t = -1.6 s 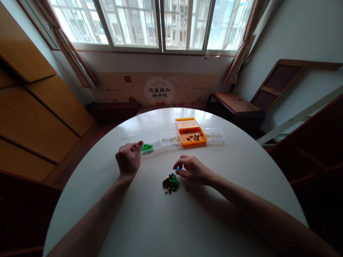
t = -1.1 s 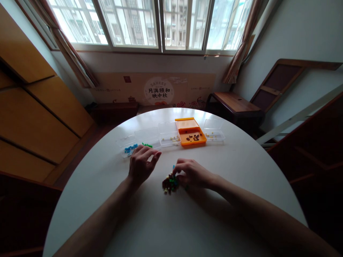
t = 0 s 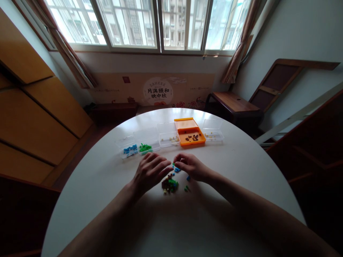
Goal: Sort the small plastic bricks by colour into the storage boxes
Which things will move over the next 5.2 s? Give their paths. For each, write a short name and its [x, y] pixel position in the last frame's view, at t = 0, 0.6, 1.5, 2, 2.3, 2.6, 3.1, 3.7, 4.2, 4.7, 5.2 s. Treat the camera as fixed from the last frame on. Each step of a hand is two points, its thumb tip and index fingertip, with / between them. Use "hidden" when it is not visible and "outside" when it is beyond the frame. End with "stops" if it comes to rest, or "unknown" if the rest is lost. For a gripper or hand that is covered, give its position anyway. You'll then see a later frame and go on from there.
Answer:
small green brick: [174, 166] [158, 153] [151, 148] hidden hidden hidden hidden hidden hidden hidden hidden
tiny blue brick: hidden hidden hidden hidden hidden [173, 163] [173, 165] hidden hidden [127, 140] hidden
left hand: [171, 169]/[171, 166] [158, 154]/[159, 154] [152, 150]/[153, 148] [154, 152]/[156, 151] [161, 158]/[163, 157] [171, 170]/[171, 166] [168, 167]/[172, 167] [162, 160]/[167, 154] [161, 159]/[162, 161] [126, 141]/[126, 141] [142, 146]/[143, 145]
right hand: [174, 165]/[175, 166] [173, 164]/[172, 162] [177, 190]/[174, 188] [180, 180]/[174, 178] [178, 178]/[174, 179] [174, 167]/[172, 164] [173, 169]/[174, 164] [180, 162]/[178, 159] [180, 163]/[178, 161] [183, 167]/[179, 166] [182, 172]/[179, 171]

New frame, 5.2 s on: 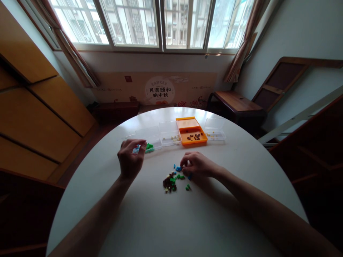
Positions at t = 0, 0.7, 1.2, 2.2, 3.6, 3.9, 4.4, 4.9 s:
small blue brick: [182, 168] [178, 164] [170, 157] hidden hidden hidden hidden hidden
small blue brick: hidden hidden [179, 168] [179, 168] [131, 141] hidden hidden hidden
left hand: [145, 143]/[146, 142] [176, 166]/[178, 165] [167, 158]/[168, 158] [149, 149]/[151, 147] [127, 139]/[126, 138] [135, 140]/[136, 140] [159, 153]/[160, 153] [175, 167]/[176, 166]
right hand: [184, 170]/[181, 169] [179, 163]/[180, 165] [178, 163]/[179, 166] [183, 167]/[180, 168] [181, 168]/[176, 169] [181, 165]/[178, 168] [181, 167]/[178, 169] [177, 162]/[178, 164]

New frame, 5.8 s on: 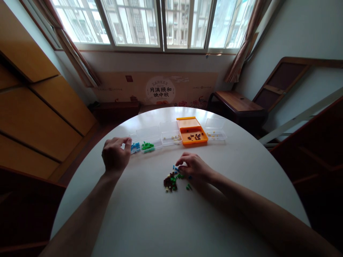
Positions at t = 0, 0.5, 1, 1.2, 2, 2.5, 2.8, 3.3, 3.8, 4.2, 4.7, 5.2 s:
small blue brick: [177, 169] [177, 168] [176, 165] [176, 164] [162, 153] hidden hidden hidden hidden hidden hidden hidden
long blue brick: [192, 176] [192, 176] [192, 176] [192, 176] [192, 176] [192, 176] [191, 176] [185, 170] [180, 165] [173, 157] hidden hidden
left hand: [130, 139]/[130, 140] [144, 142]/[143, 143] [173, 164]/[172, 162] [177, 167]/[174, 167] [161, 154]/[160, 154] [131, 140]/[128, 139] [138, 141]/[136, 141] [169, 160]/[169, 158] [178, 168]/[179, 166] [169, 160]/[170, 159] [133, 140]/[131, 139] [149, 145]/[146, 144]
right hand: [180, 169]/[176, 168] [181, 169]/[176, 169] [178, 165]/[177, 166] [177, 165]/[177, 166] [178, 164]/[177, 165] [192, 177]/[189, 173] [194, 177]/[191, 175] [187, 169]/[185, 171] [181, 165]/[181, 167] [183, 163]/[183, 163] [197, 172]/[194, 169] [196, 174]/[194, 173]

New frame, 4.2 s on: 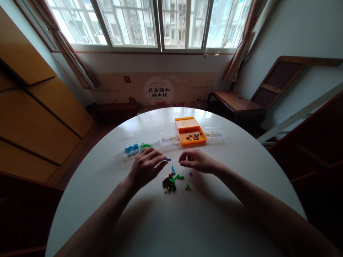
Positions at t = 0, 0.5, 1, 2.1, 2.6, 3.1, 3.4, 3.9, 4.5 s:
tiny blue brick: [191, 174] [191, 174] [190, 173] [175, 163] [130, 140] hidden hidden hidden hidden
small blue brick: [173, 168] [173, 168] [173, 168] [173, 168] [174, 168] [176, 168] [175, 163] [174, 163] [131, 140]
left hand: [166, 162]/[166, 161] [129, 143]/[127, 142] [146, 147]/[142, 146] [173, 164]/[173, 165] [130, 141]/[129, 142] [145, 146]/[145, 146] [167, 163]/[168, 161] [171, 165]/[175, 166] [130, 141]/[129, 142]
right hand: [180, 164]/[180, 164] [194, 174]/[191, 170] [193, 175]/[191, 174] [175, 163]/[176, 166] [178, 171]/[171, 171] [179, 167]/[177, 169] [176, 163]/[176, 164] [175, 163]/[176, 166] [179, 172]/[174, 174]

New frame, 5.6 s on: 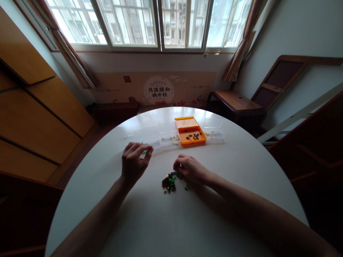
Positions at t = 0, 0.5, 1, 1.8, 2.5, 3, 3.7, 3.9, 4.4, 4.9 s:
small blue brick: hidden [175, 165] [174, 165] [133, 141] hidden hidden hidden hidden hidden hidden
tiny plastic brick: hidden hidden hidden hidden [176, 171] [175, 165] [144, 145] [131, 143] hidden hidden
left hand: [152, 149]/[152, 149] [172, 166]/[172, 163] [173, 166]/[173, 169] [133, 141]/[132, 142] [158, 151]/[157, 152] [173, 166]/[173, 166] [144, 145]/[142, 147] [130, 143]/[129, 144] [137, 143]/[136, 144] [158, 155]/[158, 156]
right hand: [179, 169]/[174, 172] [176, 165]/[176, 165] [173, 168]/[177, 166] [179, 168]/[174, 166] [178, 171]/[176, 173] [176, 165]/[176, 167] [176, 164]/[174, 165] [176, 164]/[175, 164] [182, 170]/[174, 168] [178, 171]/[175, 173]

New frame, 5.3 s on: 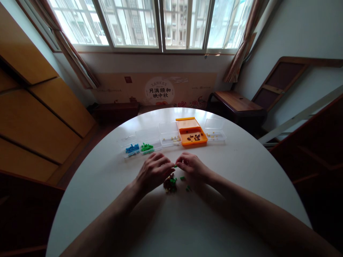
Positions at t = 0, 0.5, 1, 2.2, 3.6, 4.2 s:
small green brick: [176, 166] [157, 150] [150, 149] hidden hidden hidden
small green brick: [183, 178] [183, 178] [181, 180] [148, 146] hidden hidden
pile of mixed small bricks: [170, 184] [170, 184] [170, 184] [170, 184] [177, 175] [178, 175]
left hand: [174, 169]/[174, 169] [156, 151]/[156, 151] [151, 147]/[149, 149] [147, 145]/[145, 150] [174, 178]/[174, 173] [173, 177]/[172, 174]
right hand: [177, 164]/[177, 167] [177, 166]/[178, 166] [185, 180]/[183, 180] [179, 173]/[173, 170] [183, 162]/[177, 161] [182, 164]/[177, 163]

